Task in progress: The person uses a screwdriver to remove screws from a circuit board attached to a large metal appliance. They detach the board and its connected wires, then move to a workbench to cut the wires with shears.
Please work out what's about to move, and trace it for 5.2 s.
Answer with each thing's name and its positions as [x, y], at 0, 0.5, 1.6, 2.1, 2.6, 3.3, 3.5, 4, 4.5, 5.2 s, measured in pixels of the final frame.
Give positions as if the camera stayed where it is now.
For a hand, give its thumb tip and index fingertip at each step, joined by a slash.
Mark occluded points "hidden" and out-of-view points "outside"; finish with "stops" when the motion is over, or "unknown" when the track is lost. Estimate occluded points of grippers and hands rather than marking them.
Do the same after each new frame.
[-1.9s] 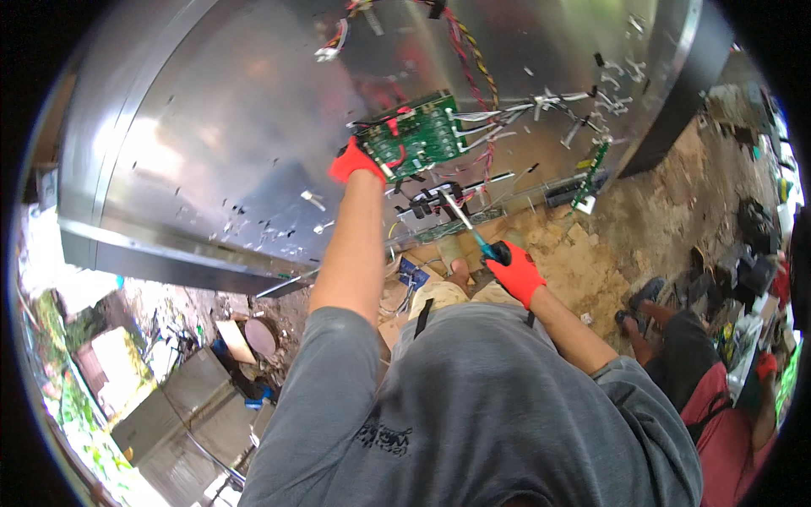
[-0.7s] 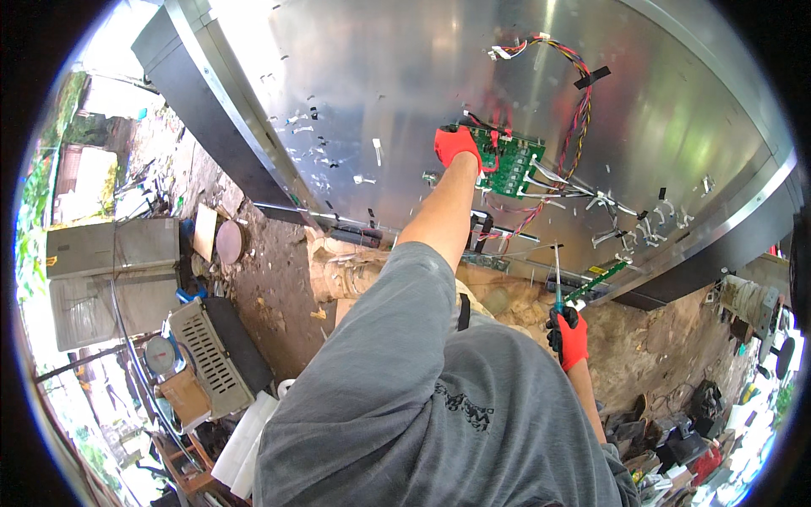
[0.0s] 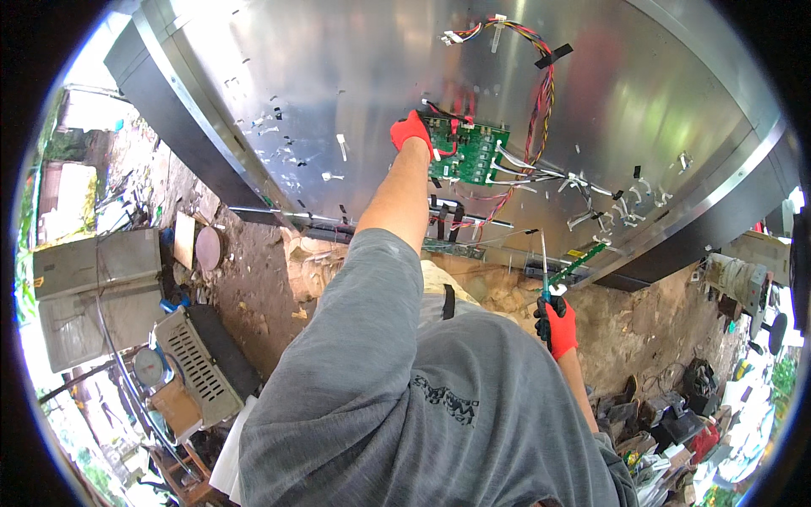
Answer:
teal-handled screwdriver: [546, 285] [548, 273] [548, 266] [526, 274] [531, 230] [517, 152] [516, 151] [564, 196] [507, 168] [512, 208]
left hand: [417, 113]/[418, 121] [430, 149]/[439, 158] [513, 288]/[515, 299] [512, 295]/[523, 304] [419, 242]/[431, 248] [495, 157]/[481, 162] [497, 163]/[485, 162] [497, 162]/[485, 161] [492, 170]/[478, 163] [490, 172]/[478, 163]
right hand: [545, 302]/[543, 304] [544, 296]/[543, 293] [530, 300]/[533, 288] [520, 305]/[532, 290] [513, 249]/[518, 237] [508, 171]/[516, 164] [505, 169]/[512, 168] [547, 211]/[551, 209] [503, 184]/[516, 174] [516, 231]/[521, 212]

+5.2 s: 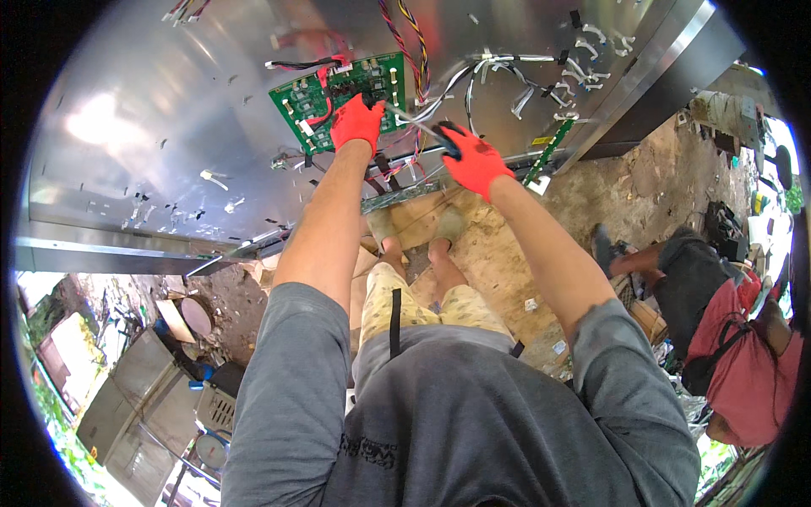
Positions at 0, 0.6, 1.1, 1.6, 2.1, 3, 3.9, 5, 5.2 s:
teal-handled screwdriver: [431, 132] [395, 110] [516, 152] [495, 211] [557, 269] [408, 199] [354, 181] [348, 154] [340, 153]
large green circuit board: [342, 101] [342, 101] [357, 103] [364, 103] [366, 103] [339, 114] [315, 141] [294, 171] [293, 191]
left hand: [383, 104]/[366, 101] [386, 101]/[370, 102] [324, 131]/[308, 129] [318, 127]/[306, 126] [317, 116]/[311, 109] [296, 140]/[288, 142] [280, 185]/[279, 185] [278, 218]/[281, 223] [309, 236]/[312, 235]
right hand: [449, 158]/[446, 130] [411, 132]/[418, 127] [516, 173]/[520, 153] [485, 231]/[486, 217] [552, 279]/[551, 270] [423, 219]/[416, 194] [365, 199]/[374, 185] [337, 182]/[343, 159] [331, 178]/[335, 155]

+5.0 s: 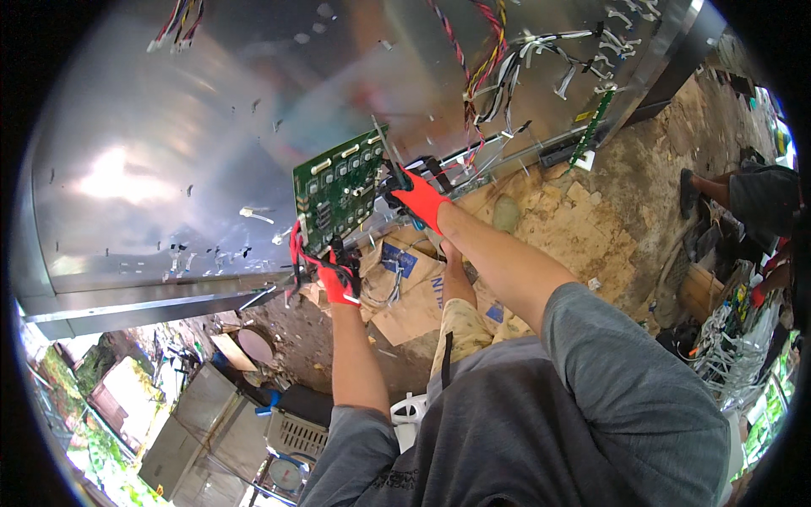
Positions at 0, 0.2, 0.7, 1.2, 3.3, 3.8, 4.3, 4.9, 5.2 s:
teal-handled screwdriver: [394, 162] [385, 164] [393, 152] [393, 155] [382, 192] [380, 181] [387, 184] [376, 193] [337, 176]
large green circuit board: [340, 190] [342, 211] [356, 205] [352, 193] [386, 236] [401, 233] [402, 276] stops
left hand: [333, 242]/[336, 246] [367, 253]/[371, 253] [355, 284]/[355, 276] [317, 242]/[318, 232] [370, 281]/[378, 291] [382, 275]/[389, 280] [388, 313]/[397, 313] stops
right hand: [389, 194]/[389, 168] [382, 191]/[380, 166] [395, 179]/[392, 169] [393, 183]/[389, 171] [396, 196]/[395, 180] [399, 185]/[395, 173] [410, 183]/[400, 167] [386, 206]/[382, 181] [353, 191]/[355, 164]

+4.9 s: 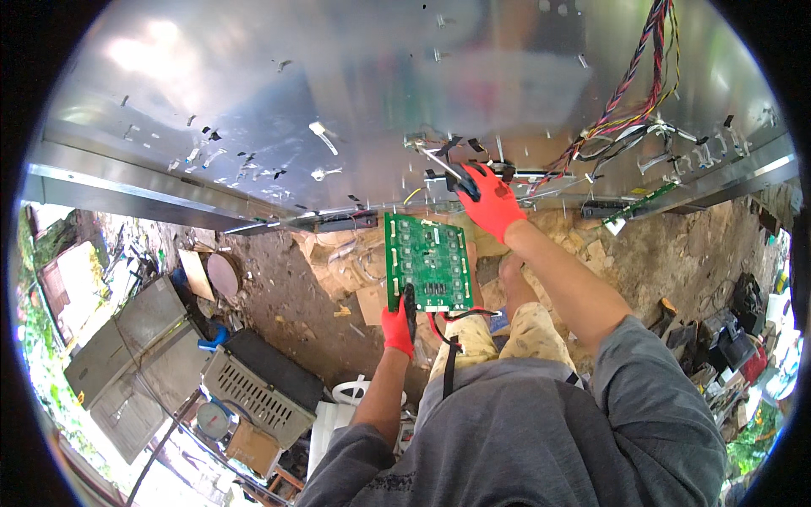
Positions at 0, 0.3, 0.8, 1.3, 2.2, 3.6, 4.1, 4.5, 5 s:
teal-handled screwdriver: [456, 175] [421, 139] [428, 149] [630, 298] outside [611, 444] [595, 446] [573, 429] [577, 421]
large green circuit board: [428, 262] [423, 262] [429, 261] [464, 214] [697, 469] [650, 433] [617, 442] [583, 431] [582, 425]
left hand: [401, 296]/[405, 298] [399, 296]/[406, 304] [401, 294]/[409, 301] [393, 253]/[401, 250] [658, 506]/[700, 502] [750, 357]/[742, 373] [690, 389]/[680, 396] [660, 416]/[653, 420] [654, 439]/[646, 439]
right hand: [462, 191]/[466, 166] [432, 162]/[443, 136] [442, 171]/[450, 153] [615, 311]/[609, 301] outside [624, 455]/[628, 446] [598, 457]/[597, 450] [566, 442]/[566, 437] [567, 435]/[566, 429]

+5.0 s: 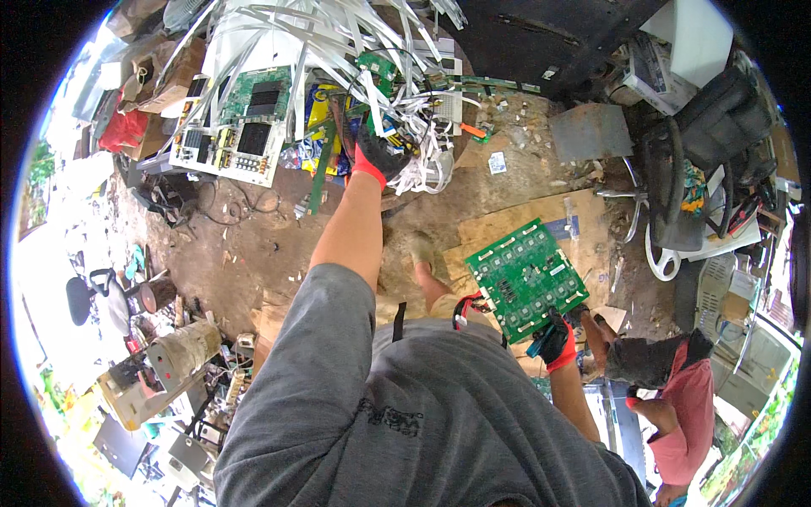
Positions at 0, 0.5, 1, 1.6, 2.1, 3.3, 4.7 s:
teal-handled screwdriver: [541, 340] [481, 268] [343, 207] [389, 296] [417, 346] [450, 424] hidden
large green circuit board: [527, 280] [411, 225] [206, 224] [196, 145] [240, 117] hidden hidden
left hand: [382, 131]/[393, 122] [335, 218]/[348, 214] [232, 244]/[235, 235] [229, 168]/[230, 162] [211, 132]/[203, 139] [463, 208]/[463, 199] [548, 425]/[547, 420]
right hand: [553, 310]/[549, 307] [476, 230]/[469, 221] [325, 194]/[327, 191] [474, 366]/[472, 365] [409, 342]/[417, 334] [448, 424]/[445, 418] [409, 332]/[404, 325]

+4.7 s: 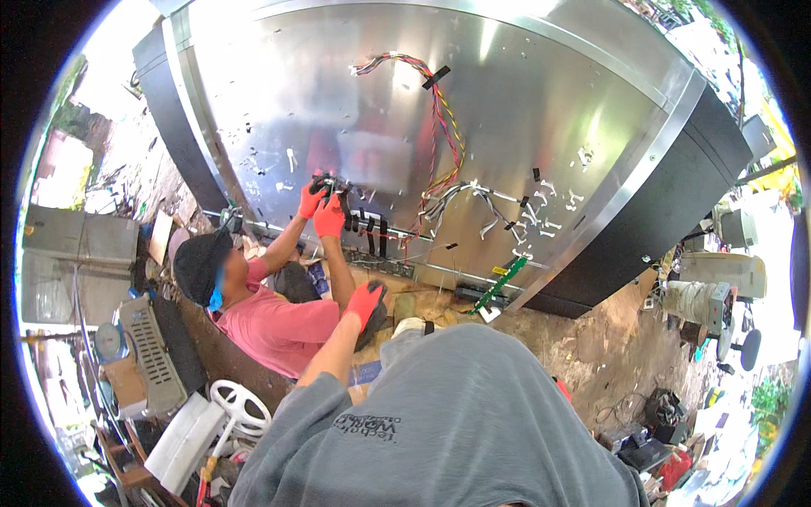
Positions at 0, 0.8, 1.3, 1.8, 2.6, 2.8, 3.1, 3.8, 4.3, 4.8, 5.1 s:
teal-handled screwdriver: hidden hidden hidden hidden [520, 394] [527, 405] [552, 347] [479, 329] [507, 384] [565, 467] [564, 470]
multicolored wire bundle: [446, 117] [430, 110] [430, 116] [431, 119] [463, 193] [479, 195] [468, 280] [450, 286] [449, 344] [519, 422] [526, 404]
left hand: [383, 288]/[378, 283] [368, 63]/[360, 56] [367, 67]/[363, 65] [371, 68]/[371, 76] [483, 220]/[476, 220] [460, 251]/[456, 245] [490, 336]/[478, 328] [417, 213]/[420, 218] [415, 267]/[415, 276] [501, 350]/[501, 357] [474, 344]/[454, 324]
right hand: [539, 382]/[539, 382] [507, 410]/[509, 410] [505, 412]/[506, 412] [502, 419]/[503, 418] [514, 405]/[516, 403] [522, 405]/[523, 403] [552, 345]/[536, 345] [482, 350]/[484, 337] [500, 408]/[503, 397] [553, 474]/[562, 460] [551, 474]/[557, 463]

